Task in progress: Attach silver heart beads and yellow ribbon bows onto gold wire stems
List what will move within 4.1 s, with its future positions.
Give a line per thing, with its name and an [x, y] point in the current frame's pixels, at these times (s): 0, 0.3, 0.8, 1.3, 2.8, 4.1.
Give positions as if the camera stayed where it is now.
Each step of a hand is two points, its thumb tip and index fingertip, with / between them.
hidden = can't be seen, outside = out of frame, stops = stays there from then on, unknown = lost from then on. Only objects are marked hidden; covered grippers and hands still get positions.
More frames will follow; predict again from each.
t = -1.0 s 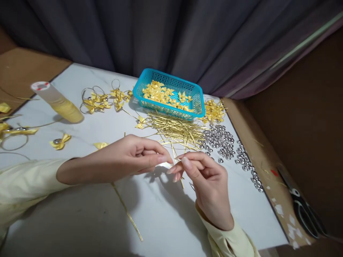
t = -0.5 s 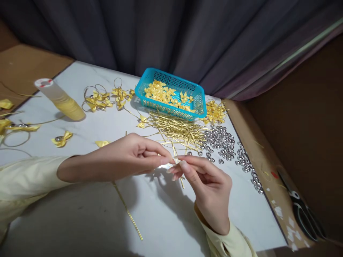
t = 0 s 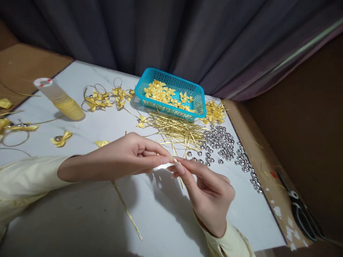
short gold wire stem: [175, 160] [175, 161] [176, 165] [176, 167] stops
left hand: [175, 160]/[177, 171] [174, 159]/[174, 168] [176, 160]/[174, 173] [176, 167]/[175, 183] [174, 168]/[176, 183] [173, 170]/[172, 185]
right hand: [177, 169]/[173, 161] [177, 171]/[174, 162] [179, 167]/[178, 168] [178, 165]/[179, 173] [176, 169]/[175, 175] [177, 171]/[175, 177]

